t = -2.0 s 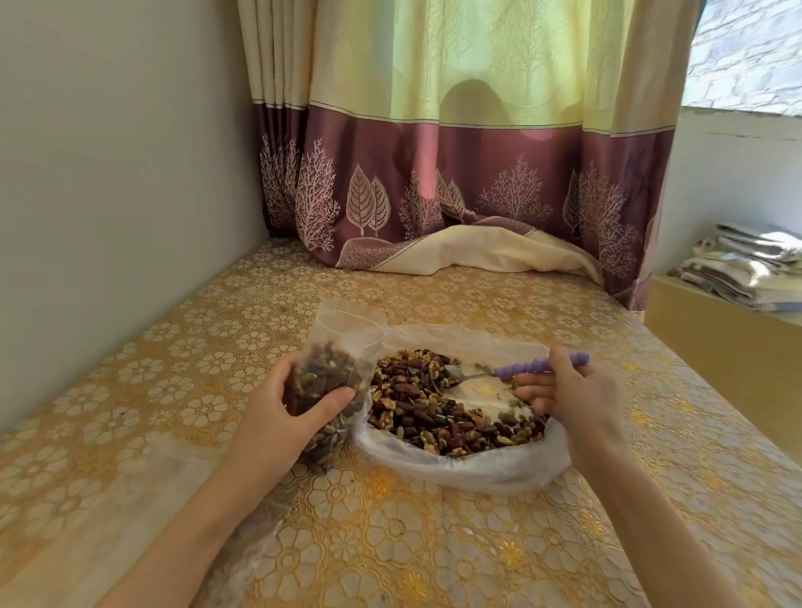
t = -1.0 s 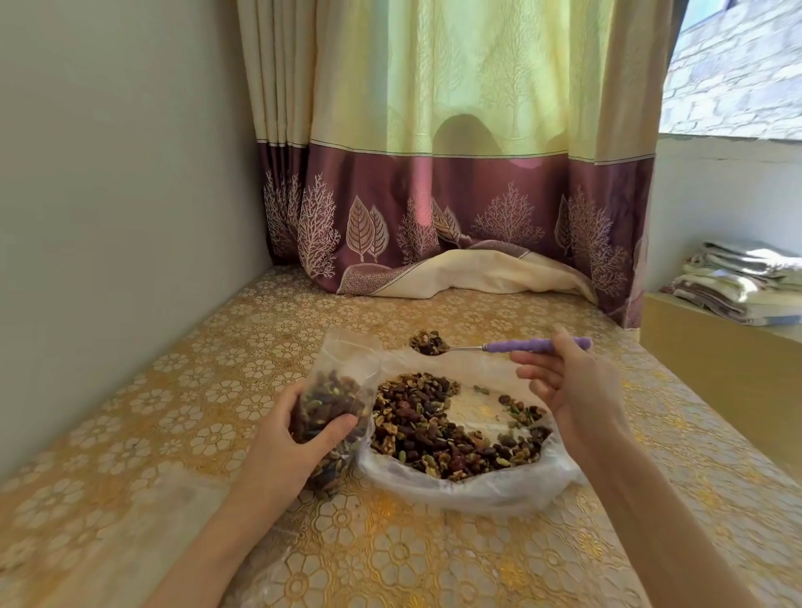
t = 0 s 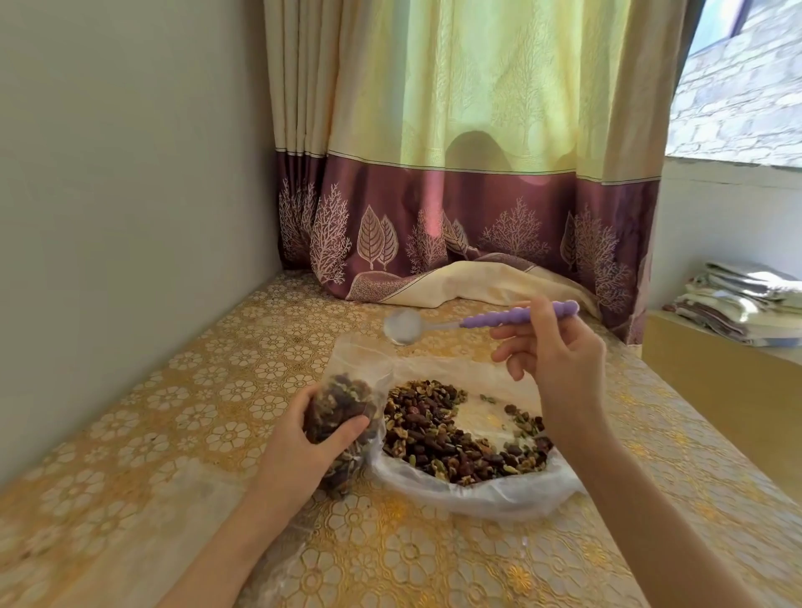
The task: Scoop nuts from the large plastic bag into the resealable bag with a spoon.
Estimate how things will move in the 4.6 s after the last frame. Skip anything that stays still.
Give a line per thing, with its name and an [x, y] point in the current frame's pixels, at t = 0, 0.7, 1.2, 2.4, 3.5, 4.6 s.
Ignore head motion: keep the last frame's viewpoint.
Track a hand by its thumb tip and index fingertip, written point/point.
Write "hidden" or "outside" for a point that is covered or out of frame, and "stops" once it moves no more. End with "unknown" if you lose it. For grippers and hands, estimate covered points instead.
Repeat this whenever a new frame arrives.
spoon with purple handle: [482, 321] [508, 384] [503, 390] [448, 322] [501, 392] [462, 320]
right hand: [535, 297]/[503, 323] [544, 362]/[512, 389] [540, 375]/[510, 395] [491, 293]/[465, 325] [534, 373]/[510, 395] [512, 301]/[488, 321]

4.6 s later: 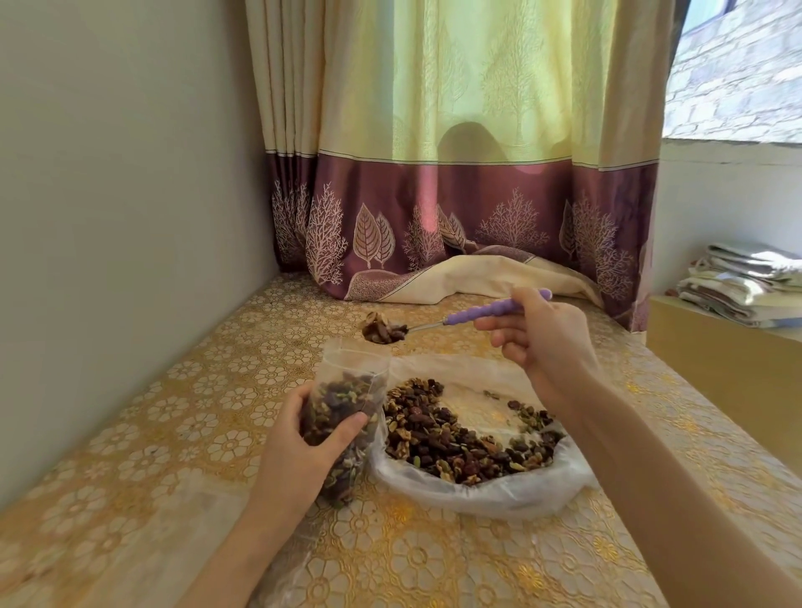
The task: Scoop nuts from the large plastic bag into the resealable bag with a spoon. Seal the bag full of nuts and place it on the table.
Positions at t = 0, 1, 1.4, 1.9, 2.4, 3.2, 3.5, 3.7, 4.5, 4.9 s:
spoon with purple handle: [459, 317] [525, 372] [548, 428] [561, 461] [603, 482] stops
clear resealable bag full of nuts: [345, 422] [338, 426] [348, 442] [371, 422] [416, 426] [449, 486] [459, 462] [455, 480] [451, 486] [447, 484]
left hand: [367, 424]/[341, 392] [363, 417]/[334, 393] [383, 435]/[341, 383] [415, 411]/[375, 342] [457, 424]/[412, 342] [473, 506]/[460, 417] [471, 480]/[466, 414] [466, 503]/[460, 424] [443, 438]/[454, 428] [437, 437]/[438, 420]
right hand: [510, 294]/[486, 316] [571, 356]/[544, 374] [573, 405]/[570, 430] [553, 421]/[547, 428] [408, 461]/[412, 422] [446, 501]/[440, 428] [475, 459]/[470, 424] [457, 490]/[448, 444] [501, 431]/[454, 425] [495, 429]/[470, 432]

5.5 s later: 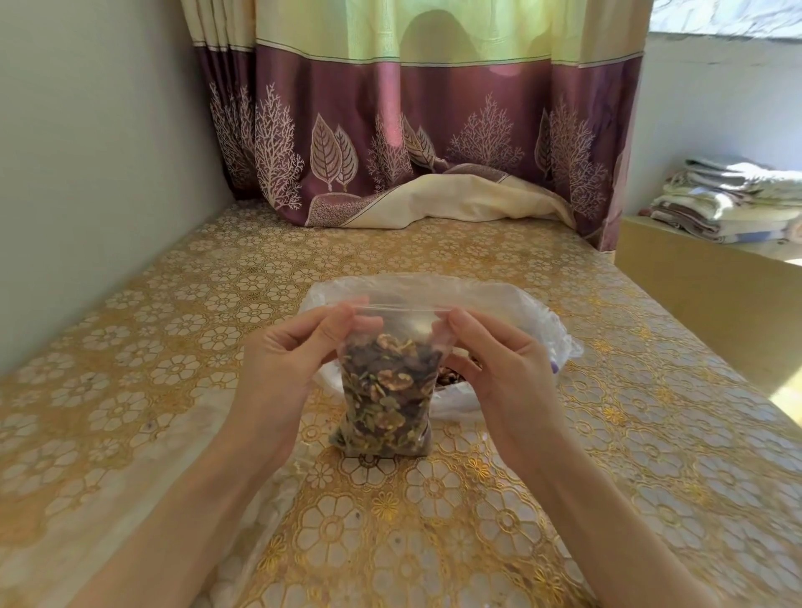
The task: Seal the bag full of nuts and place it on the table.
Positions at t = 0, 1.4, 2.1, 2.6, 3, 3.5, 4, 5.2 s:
left hand: [357, 314]/[379, 319] [350, 316]/[365, 321] [370, 326]/[375, 326] [377, 333]/[384, 327] [383, 332]/[395, 330] [396, 330]/[406, 325] [407, 342]/[408, 342] [389, 372]/[386, 339]
right hand: [454, 317]/[427, 315] [437, 319]/[427, 330] [427, 324]/[423, 331] [413, 331]/[410, 334] [403, 336]/[398, 337] [401, 338]/[402, 341] [403, 342]/[404, 350] [436, 343]/[437, 331]

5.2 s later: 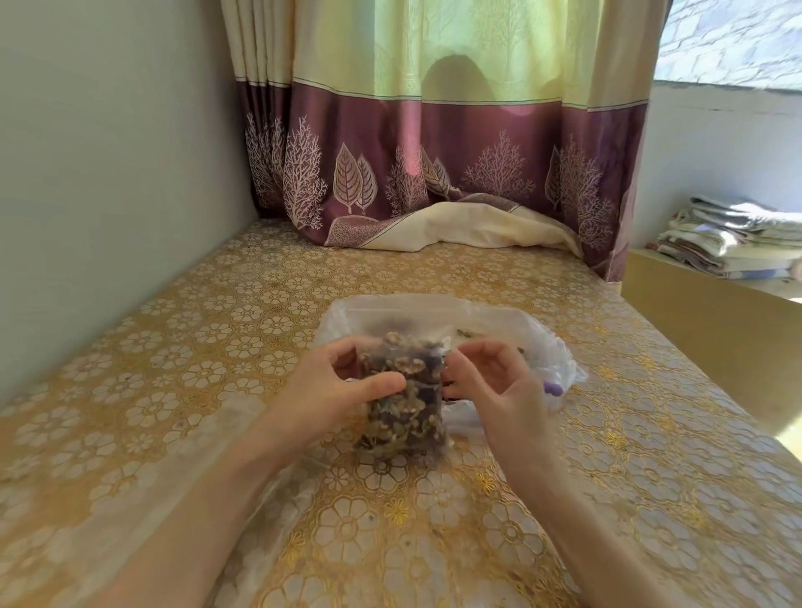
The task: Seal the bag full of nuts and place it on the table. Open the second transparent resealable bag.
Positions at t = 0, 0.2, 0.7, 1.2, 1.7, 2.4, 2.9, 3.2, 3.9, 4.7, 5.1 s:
clear resealable bag full of nuts: [402, 392] [385, 347] [528, 267] [565, 310] [575, 319] stops
transparent resealable bag: hidden hidden hidden hidden hidden [209, 403] [206, 325] [274, 260] [396, 316] [395, 320] [409, 325]
left hand: [406, 383]/[403, 353] [390, 347]/[381, 322] [320, 342]/[315, 305] [322, 353]/[320, 332] [279, 314]/[279, 294] [237, 298]/[254, 290] [174, 316]/[178, 319] [234, 254]/[237, 251] [380, 322]/[383, 319] [412, 361]/[414, 374] [403, 343]/[398, 368]
right hand: [450, 358]/[450, 348] [376, 380]/[404, 305] [503, 269]/[540, 239] [547, 313]/[576, 295] [453, 290]/[453, 273] [241, 391]/[243, 372] [242, 361]/[238, 331] [327, 246]/[324, 251] [428, 335]/[418, 345] [404, 344]/[403, 362] [400, 341]/[397, 362]

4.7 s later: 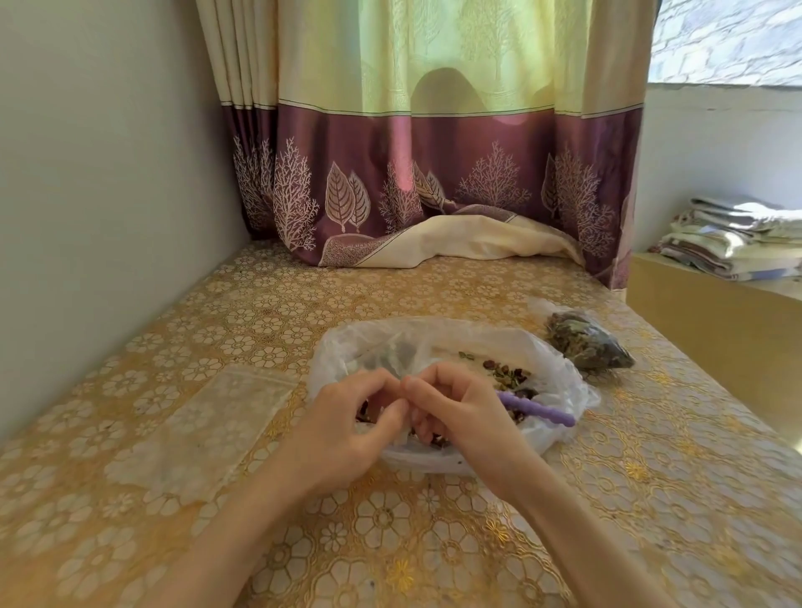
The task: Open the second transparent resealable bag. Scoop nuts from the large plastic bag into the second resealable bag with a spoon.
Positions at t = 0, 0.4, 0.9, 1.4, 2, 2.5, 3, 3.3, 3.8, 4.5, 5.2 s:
transparent resealable bag: [391, 356] [406, 361] [400, 351] [407, 320] [376, 366] [373, 368] [377, 362] [373, 376] [365, 381] [348, 376] [317, 364]
left hand: [412, 400]/[415, 414] [401, 382]/[397, 408] [397, 364]/[394, 407] [387, 365]/[371, 383] [314, 330]/[326, 336] [307, 320]/[314, 365] [408, 400]/[378, 297] [375, 418]/[380, 321] [369, 439]/[361, 328] [382, 416]/[364, 344] [355, 371]/[326, 332]
right hand: [402, 384]/[402, 403] [398, 380]/[395, 403] [402, 371]/[395, 391] [460, 346]/[447, 342] [445, 355]/[436, 349] [411, 383]/[411, 334] [408, 391]/[399, 340] [403, 406]/[389, 372] [406, 405]/[393, 353] [473, 345]/[467, 328] [533, 381]/[554, 376]

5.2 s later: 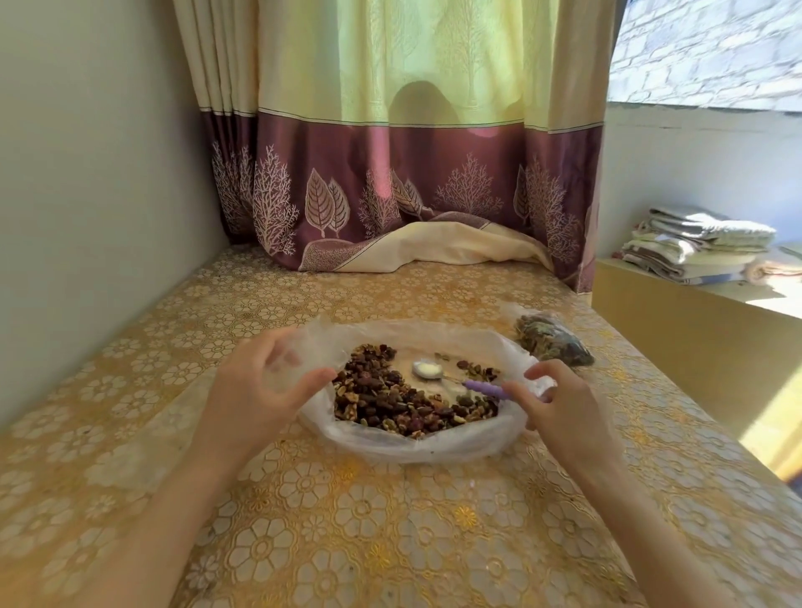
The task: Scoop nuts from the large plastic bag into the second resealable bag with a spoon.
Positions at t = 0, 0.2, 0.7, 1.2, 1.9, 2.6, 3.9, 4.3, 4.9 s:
spoon with purple handle: [482, 387] [490, 372] [460, 358] [450, 357] [398, 312] [350, 273] [432, 349] [445, 331] [375, 335]
transparent resealable bag: [298, 366] [301, 367] [298, 363] [299, 372] [283, 378] [249, 362] [267, 377] [279, 397] [285, 391]
left hand: [334, 372]/[306, 336] [335, 375]/[309, 338] [335, 365]/[304, 336] [342, 384]/[312, 336] [333, 376]/[300, 327] [290, 334]/[270, 317] [308, 351]/[290, 333] [331, 374]/[315, 348] [336, 371]/[321, 346]
right hand: [501, 379]/[520, 374] [518, 361]/[518, 373] [495, 329]/[481, 351] [495, 328]/[476, 350] [457, 268]/[436, 296] [419, 230]/[397, 256] [475, 322]/[453, 342] [501, 307]/[473, 330] [429, 317]/[403, 322]

